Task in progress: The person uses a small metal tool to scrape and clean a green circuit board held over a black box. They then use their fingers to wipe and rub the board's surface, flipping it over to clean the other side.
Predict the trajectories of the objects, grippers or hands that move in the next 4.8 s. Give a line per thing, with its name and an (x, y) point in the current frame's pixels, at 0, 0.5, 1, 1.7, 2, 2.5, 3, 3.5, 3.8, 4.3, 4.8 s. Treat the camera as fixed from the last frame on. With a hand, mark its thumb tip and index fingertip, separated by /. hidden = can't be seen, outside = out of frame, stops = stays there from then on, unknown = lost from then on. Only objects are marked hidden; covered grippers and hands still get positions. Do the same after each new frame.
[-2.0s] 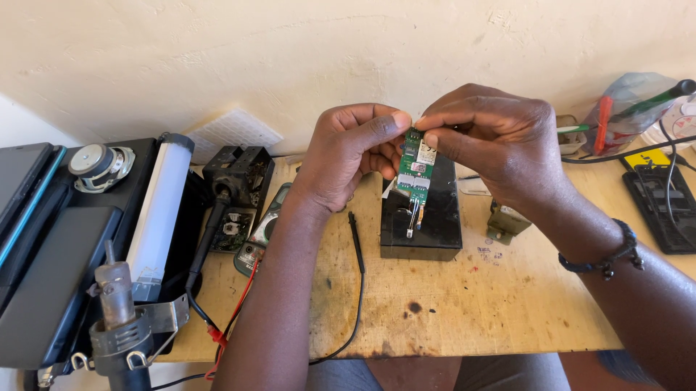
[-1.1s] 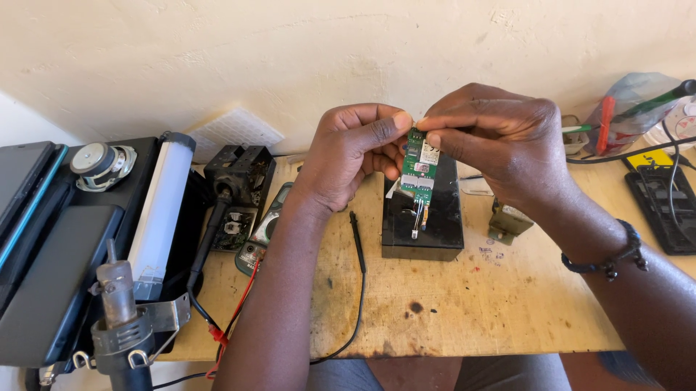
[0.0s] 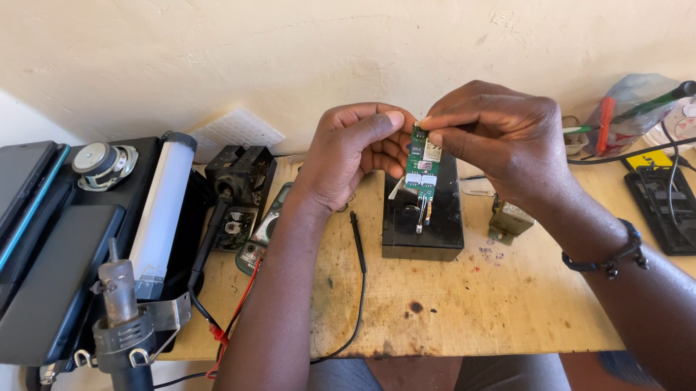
green circuit board: (423, 163) (426, 160) (422, 161) (422, 160) (422, 160) (422, 157) (427, 155) (427, 155) (427, 153) (429, 153) (436, 135)
left hand: (400, 119)/(417, 131) (409, 120)/(420, 128) (415, 120)/(419, 126) (413, 119)/(416, 130) (412, 117)/(415, 129) (413, 117)/(416, 122) (413, 113)/(416, 122) (414, 115)/(419, 117) (414, 114)/(419, 120) (410, 112)/(417, 117) (372, 97)/(380, 101)
right hand: (428, 131)/(425, 121) (431, 128)/(426, 118) (428, 133)/(427, 116) (429, 130)/(425, 117) (429, 129)/(430, 116) (429, 128)/(429, 116) (430, 125)/(434, 113) (431, 123)/(434, 118) (431, 123)/(435, 120) (432, 122)/(436, 121) (447, 109)/(451, 99)

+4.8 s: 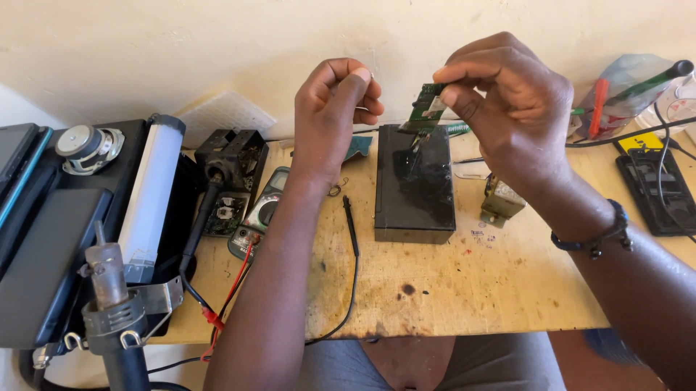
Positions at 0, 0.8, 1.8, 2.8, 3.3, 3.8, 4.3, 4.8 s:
green circuit board: (425, 111) (424, 132) (426, 170) stops
metal tweezers: (470, 161) (470, 161) hidden (432, 131) stops
tiny metal component: hidden (383, 91) hidden (408, 93) stops
left hand: (363, 76)/(372, 80) (377, 88)/(384, 97) (391, 114)/(394, 118) (400, 92)/(408, 95) (400, 93)/(408, 97) (402, 92)/(411, 100) stops
right hand: (439, 88)/(442, 77) (428, 111)/(425, 111) (490, 154)/(479, 165) (422, 104)/(413, 95) (423, 102)/(414, 94) (422, 102)/(416, 93) stops

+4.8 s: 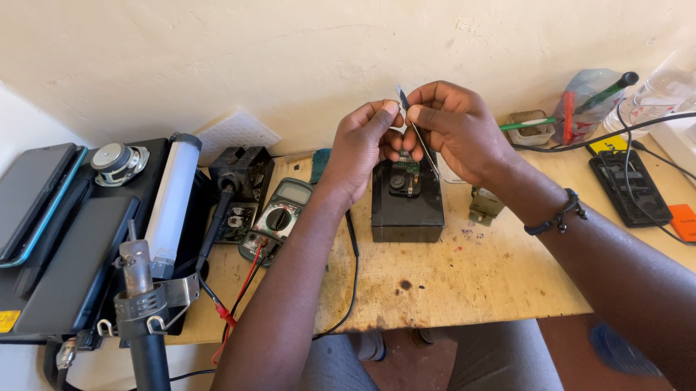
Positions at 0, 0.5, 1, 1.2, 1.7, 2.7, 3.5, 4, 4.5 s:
metal tweezers: (416, 131) (416, 131) (417, 131) (419, 132) (437, 123) stops

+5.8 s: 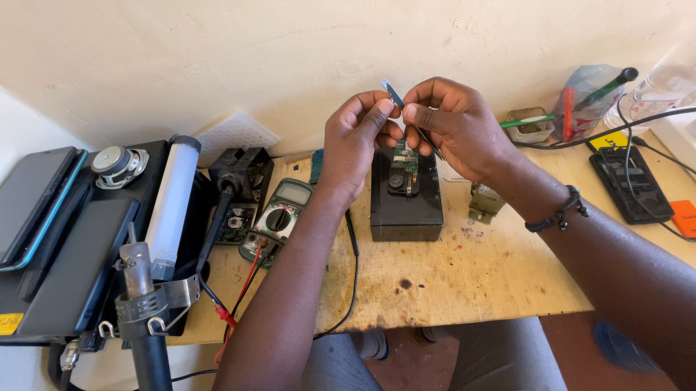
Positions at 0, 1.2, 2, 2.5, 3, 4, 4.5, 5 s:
metal tweezers: (414, 122) (419, 119) (418, 121) (416, 118) (416, 119) (444, 130) (453, 159) (458, 161)
left hand: (386, 102)/(392, 99) (392, 104)/(397, 102) (392, 105)/(396, 105) (392, 104)/(397, 102) (392, 104)/(396, 102) (385, 112)/(392, 123) (398, 111)/(402, 109) (401, 116)/(405, 108)
right hand: (407, 112)/(406, 107) (412, 112)/(412, 110) (412, 113)/(413, 112) (412, 109)/(410, 106) (412, 109)/(412, 107) (448, 129)/(442, 133) (455, 156)/(451, 157) (425, 107)/(429, 111)

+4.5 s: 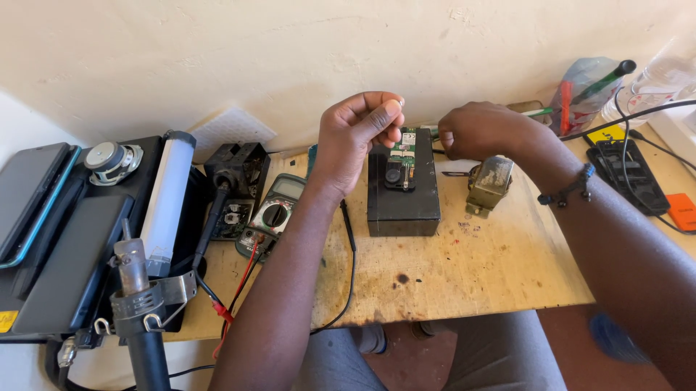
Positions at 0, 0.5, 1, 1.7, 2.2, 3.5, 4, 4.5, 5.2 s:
green circuit board: (403, 148) (403, 148) (403, 148) (403, 148) (403, 148) (405, 146) (403, 135) (412, 133) (411, 133)
left hand: (395, 104)/(399, 103) (398, 109)/(401, 101) (396, 109)/(401, 99) (398, 108)/(401, 105) (400, 110)/(404, 112) (422, 145)/(396, 127) (418, 124)/(403, 103) (415, 117)/(405, 98) (393, 101)/(399, 100)
right hand: (452, 150)/(448, 151) (422, 101)/(427, 104) (413, 98)/(416, 99) (408, 105)/(408, 101) (404, 109)/(398, 97) (413, 107)/(410, 105) (410, 99)/(412, 90) (409, 101)/(411, 98) (405, 103)/(402, 90)

